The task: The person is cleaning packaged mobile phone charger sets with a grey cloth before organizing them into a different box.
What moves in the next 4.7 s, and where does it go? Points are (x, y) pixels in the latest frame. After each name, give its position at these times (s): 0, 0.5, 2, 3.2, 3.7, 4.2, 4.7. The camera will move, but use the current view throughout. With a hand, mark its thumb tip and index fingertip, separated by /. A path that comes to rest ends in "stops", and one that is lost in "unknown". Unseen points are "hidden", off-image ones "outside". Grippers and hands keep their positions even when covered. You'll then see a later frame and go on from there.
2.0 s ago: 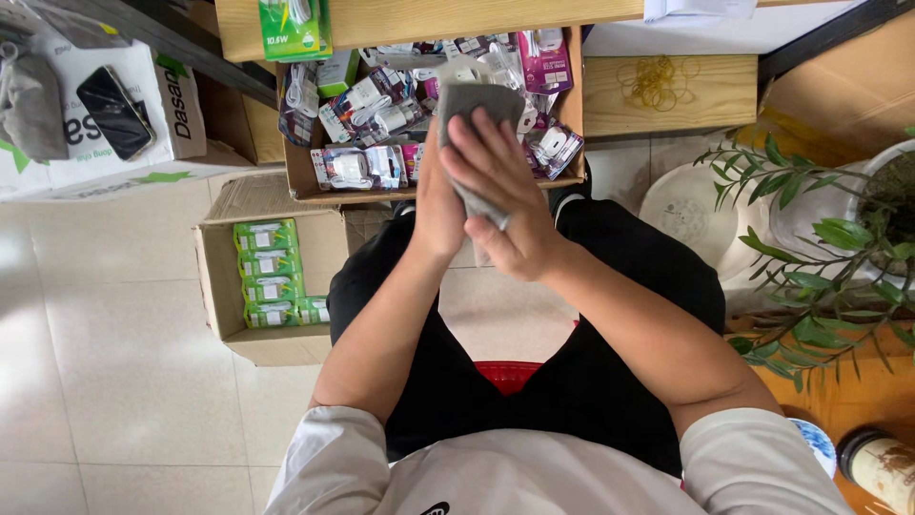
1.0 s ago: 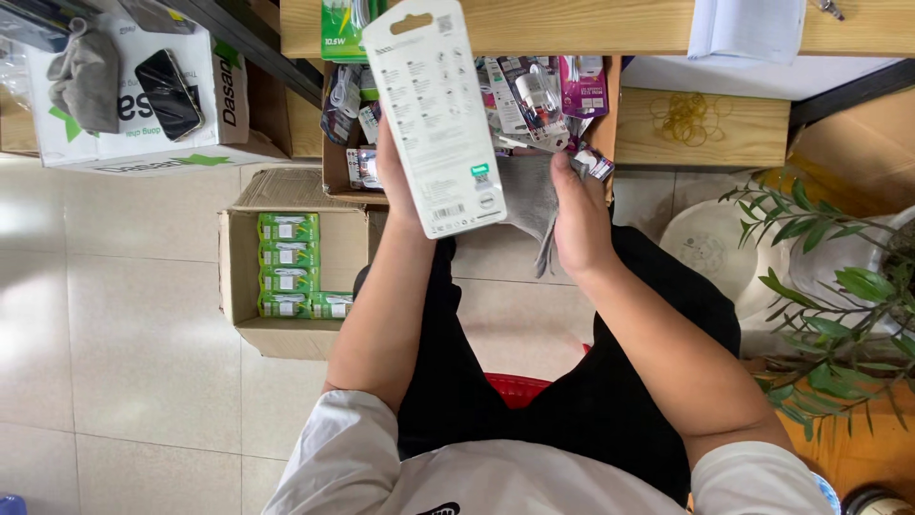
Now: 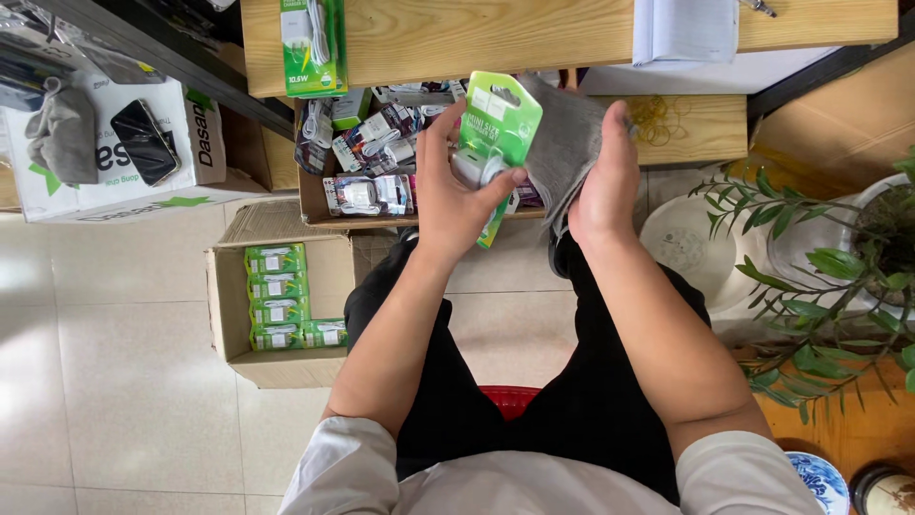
green charger blister pack: (493, 154) (488, 153) (456, 147) (405, 147) (443, 174) (373, 144) (480, 180)
grey cleaning cloth: (562, 146) (560, 165) (556, 149) (502, 200) (488, 154) (483, 214) (517, 140)
left hand: (521, 168)/(455, 102) (522, 192)/(460, 115) (418, 149)/(484, 133) (372, 149)/(417, 103) (412, 156)/(467, 129) (323, 134)/(390, 86) (477, 188)/(501, 124)
right hand: (605, 83)/(581, 92) (530, 132)/(537, 167) (592, 102)/(557, 108) (551, 154)/(537, 188) (476, 223)/(475, 169) (494, 219)/(470, 191) (516, 205)/(504, 140)

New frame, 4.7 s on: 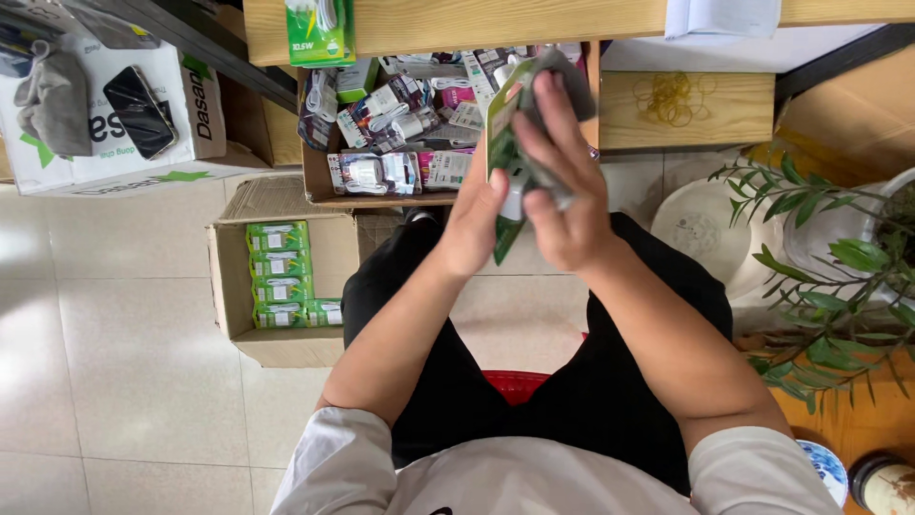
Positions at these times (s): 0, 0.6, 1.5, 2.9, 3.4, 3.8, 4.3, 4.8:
green charger blister pack: (505, 160) (487, 151) (462, 142) (423, 112) (425, 136) (412, 165) (343, 156) (313, 299)
grey cleaning cloth: (550, 117) (522, 188) (574, 171) (577, 150) (585, 145) (594, 154) (571, 176) (585, 234)
left hand: (502, 169)/(529, 98) (474, 213)/(474, 106) (424, 128)/(452, 68) (397, 97)/(386, 80) (384, 115)/(398, 54) (368, 155)/(436, 109) (301, 149)/(310, 105) (303, 277)/(302, 292)
right hand: (545, 189)/(536, 117) (539, 208)/(502, 159) (661, 113)/(607, 122) (638, 93)/(632, 86) (648, 89)/(643, 93) (662, 93)/(656, 128) (608, 147)/(580, 105) (629, 193)/(593, 215)

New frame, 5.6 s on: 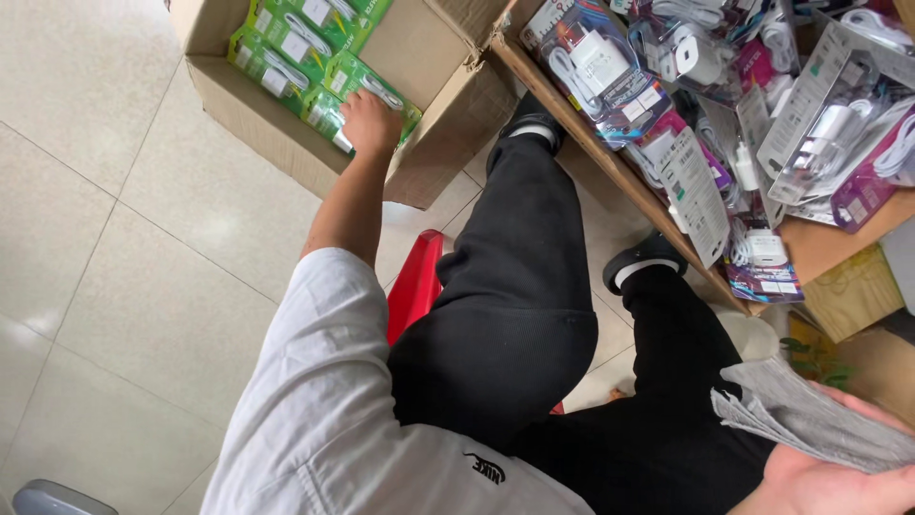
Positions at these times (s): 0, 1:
left hand: (394, 110)/(368, 101) (404, 149)/(391, 120)

